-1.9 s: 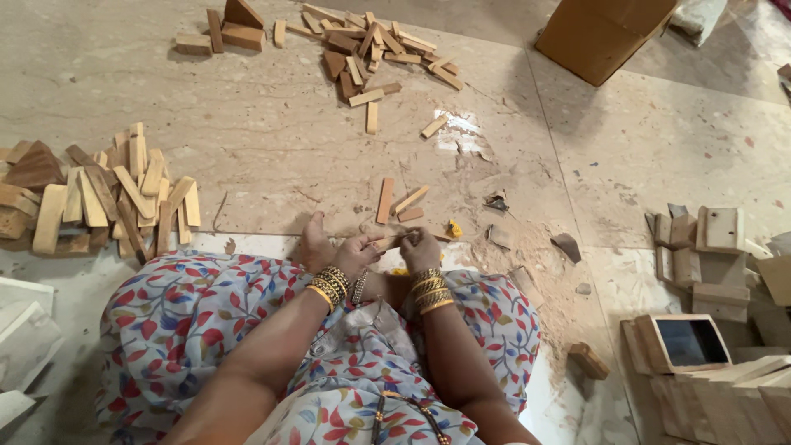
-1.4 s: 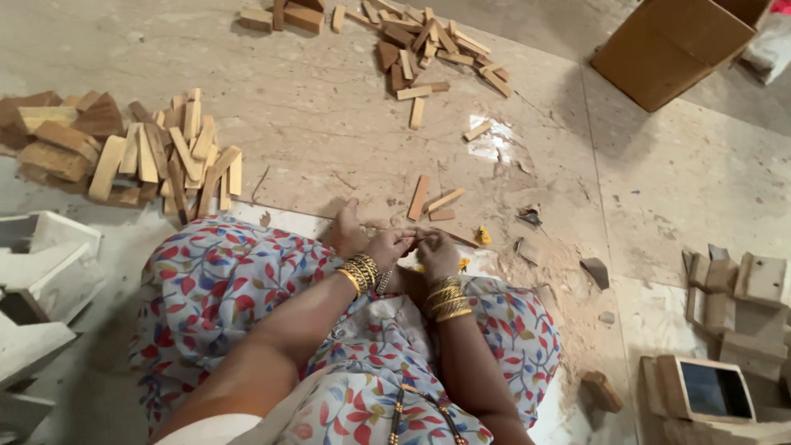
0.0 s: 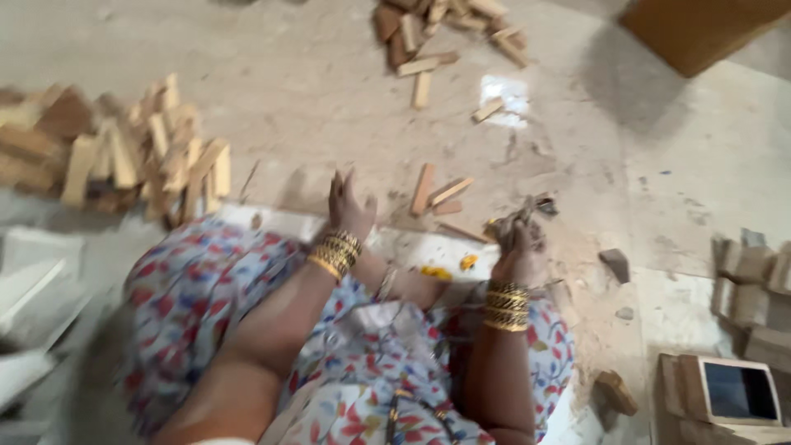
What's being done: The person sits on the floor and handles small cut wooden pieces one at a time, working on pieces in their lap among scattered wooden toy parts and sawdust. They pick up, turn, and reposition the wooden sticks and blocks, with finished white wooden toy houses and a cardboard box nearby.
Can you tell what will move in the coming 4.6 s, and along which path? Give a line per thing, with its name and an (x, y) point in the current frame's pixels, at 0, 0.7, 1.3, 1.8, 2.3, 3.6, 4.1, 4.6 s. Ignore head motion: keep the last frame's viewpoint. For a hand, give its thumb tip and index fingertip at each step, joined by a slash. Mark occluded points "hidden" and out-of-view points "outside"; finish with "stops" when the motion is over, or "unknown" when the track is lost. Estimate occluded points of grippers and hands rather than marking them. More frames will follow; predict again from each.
reddish wooden stick: (423, 189) (398, 194) (424, 210) (424, 205) (423, 202) (416, 214) (414, 216) (420, 213)
crumpled gray-brown rag: (515, 227) (469, 218) (425, 225) (415, 220) (410, 218) (437, 214) (435, 215) (456, 206)
left hand: (375, 200)/(352, 168) (381, 203)/(377, 211) (405, 206)/(405, 219) (408, 199)/(408, 212) (407, 203)/(401, 193) (399, 200)/(408, 205) (408, 205)/(412, 211) (415, 208)/(411, 222)
right hand: (518, 224)/(524, 219) (476, 216)/(486, 211) (412, 228)/(420, 217) (419, 224)/(420, 209) (416, 220)/(416, 205) (432, 211)/(428, 206) (429, 213)/(432, 205) (455, 196)/(457, 194)

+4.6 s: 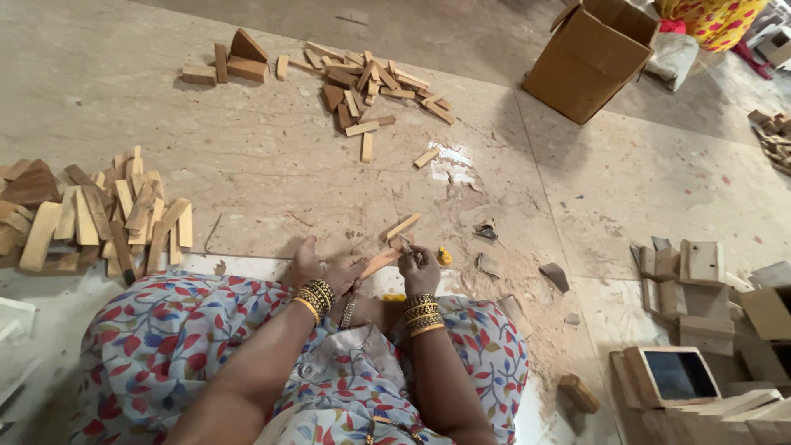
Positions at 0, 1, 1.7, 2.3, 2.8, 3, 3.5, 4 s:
reddish wooden stick: (378, 262) (368, 263) (374, 268) (368, 269) (370, 272) (379, 269) (174, 218) (173, 245)
crumpled gray-brown rag: (412, 253) (377, 265) (399, 261) (386, 267) (392, 267) (417, 264) (420, 260) (439, 265)
left hand: (373, 259)/(372, 273) (374, 271)/(379, 269) (369, 273)/(372, 265) (371, 271)/(375, 265) (373, 275)/(376, 265) (367, 275)/(371, 265) (232, 217)/(181, 216) (314, 248)/(288, 230)
right hand: (409, 245)/(411, 243) (384, 260)/(382, 254) (387, 265)/(385, 257) (383, 264)/(384, 258) (387, 267)/(388, 257) (412, 256)/(413, 253) (412, 250)/(416, 246) (440, 251)/(446, 247)

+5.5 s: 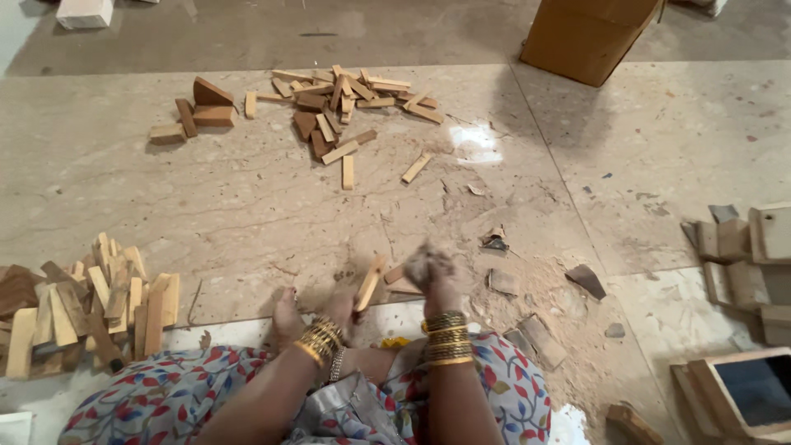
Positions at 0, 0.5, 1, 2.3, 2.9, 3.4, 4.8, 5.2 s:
pale yellow wooden stick: (368, 284) (377, 278) (391, 282) (388, 280) (393, 294) (389, 292) (382, 283) (379, 297)
crumpled gray-brown rag: (425, 266) (390, 284) (411, 279) (427, 261) (426, 272) (426, 272) (441, 270) (417, 277)
left hand: (356, 287)/(364, 299) (374, 282)/(380, 289) (390, 274)/(394, 281) (396, 284)/(397, 282) (399, 297)/(397, 281) (396, 293)/(396, 280) (390, 287)/(386, 265) (389, 300)/(389, 268)
right hand: (432, 260)/(433, 251) (382, 288)/(379, 273) (411, 263)/(404, 274) (422, 262)/(428, 253) (417, 276)/(417, 265) (417, 274)/(417, 266) (425, 265)/(433, 257) (410, 274)/(409, 269)

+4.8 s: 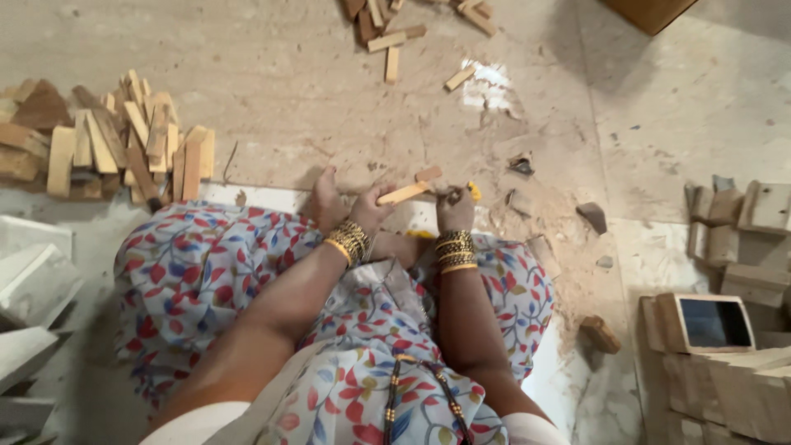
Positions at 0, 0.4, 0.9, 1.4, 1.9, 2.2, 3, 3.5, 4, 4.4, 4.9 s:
pale yellow wooden stick: (403, 193) (399, 204) (391, 198) (142, 114) (153, 142) (173, 120) stops
brown wooden stick: hidden hidden hidden hidden hidden hidden (452, 212) (394, 201) stops
crumpled gray-brown rag: (451, 195) (426, 199) (440, 197) (446, 198) (464, 211) (467, 215) (471, 212) (416, 191) (393, 198) stops
left hand: (399, 202)/(398, 181) (396, 214)/(400, 183) (395, 201)/(396, 176) (177, 120)/(158, 95) (242, 182)/(231, 141) (241, 161)/(203, 137) (228, 178)/(201, 138) (381, 210)/(371, 184) (395, 205)/(390, 207) stops
right hand: (436, 188)/(446, 182) (419, 194)/(419, 189) (428, 182)/(435, 180) (435, 193)/(441, 187) (453, 209)/(459, 202) (454, 213)/(459, 205) (459, 207)/(459, 203) (410, 196)/(404, 194) (398, 203)/(390, 190) (410, 199)/(397, 190) (405, 197)/(393, 190)

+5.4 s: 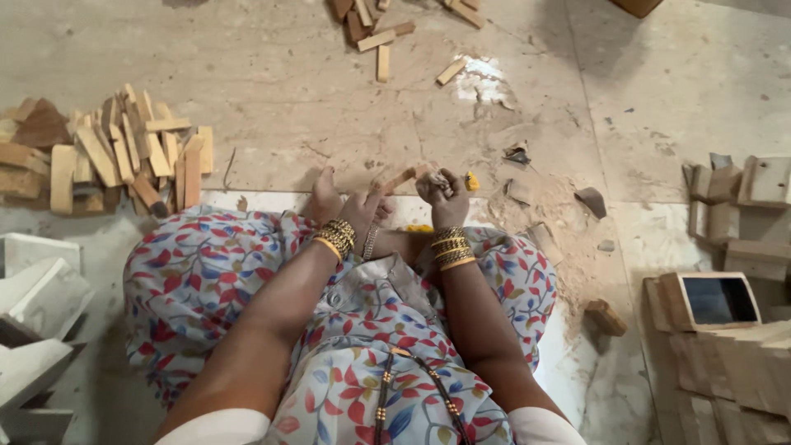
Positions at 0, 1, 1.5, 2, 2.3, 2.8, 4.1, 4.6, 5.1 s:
brown wooden stick: (394, 183) (379, 202) (284, 141) (129, 154) stops
short reddish wooden block: (424, 169) (424, 169) (424, 169) (424, 169) (424, 169) (416, 193) (404, 203) (406, 197) (405, 206)
crumpled gray-brown rag: (436, 184) (389, 201) (443, 189) (475, 189) (531, 200) (503, 199) (425, 200) (446, 197) (415, 205)
left hand: (382, 187)/(391, 200) (389, 204)/(398, 197) (299, 155)/(294, 148) (272, 168)/(225, 148) (314, 187)/(287, 157) (405, 214)/(400, 196) (397, 203)/(400, 207) (407, 196)/(414, 195) (405, 216)/(414, 207)
right hand: (432, 183)/(436, 169) (398, 194)/(390, 185) (438, 171)/(442, 170) (480, 178)/(485, 175) (542, 197)/(547, 191) (514, 203)/(520, 195) (416, 207)/(418, 196) (440, 195)/(434, 184) (420, 202)/(411, 195)

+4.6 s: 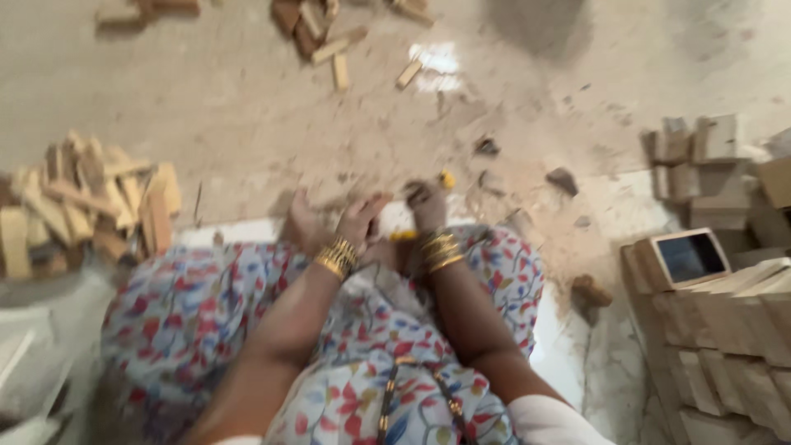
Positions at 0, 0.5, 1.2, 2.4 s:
crumpled gray-brown rag: (418, 194) (387, 207) (381, 205) (387, 219)
left hand: (378, 199)/(385, 197) (380, 219)/(388, 208) (372, 200)/(379, 197) (369, 202)/(379, 202)
right hand: (411, 193)/(403, 183) (393, 203)/(382, 198) (376, 206)/(376, 198) (380, 210)/(382, 207)

